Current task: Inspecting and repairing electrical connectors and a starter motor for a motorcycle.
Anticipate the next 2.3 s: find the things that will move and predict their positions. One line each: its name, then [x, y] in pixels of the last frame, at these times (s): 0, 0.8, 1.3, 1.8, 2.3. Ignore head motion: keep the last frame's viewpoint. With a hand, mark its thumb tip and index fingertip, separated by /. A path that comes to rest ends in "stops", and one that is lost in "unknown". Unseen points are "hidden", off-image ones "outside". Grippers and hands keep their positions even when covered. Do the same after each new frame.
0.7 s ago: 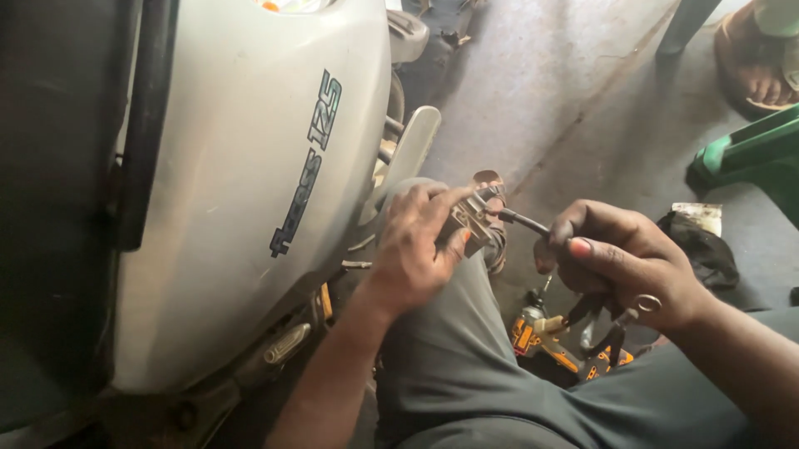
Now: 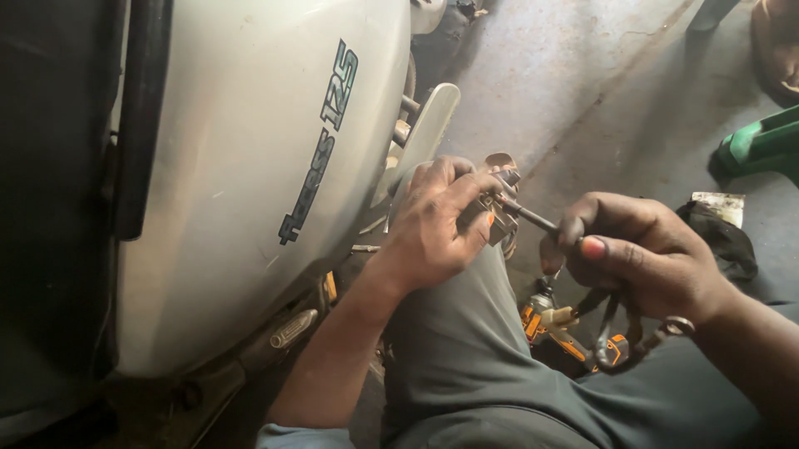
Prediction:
metal starter motor: [489, 215] [459, 197] [439, 221] [451, 233] [444, 234]
black starter cable with connectors: [602, 292] [617, 203] [530, 171] [538, 154] [518, 121]
left hand: [487, 222]/[497, 179] [476, 211]/[468, 178] [438, 211]/[423, 186] [446, 211]/[445, 197] [440, 202]/[451, 187]
right hand: [595, 241]/[574, 246] [623, 175]/[593, 177] [484, 137]/[477, 142] [487, 118]/[480, 129] unknown

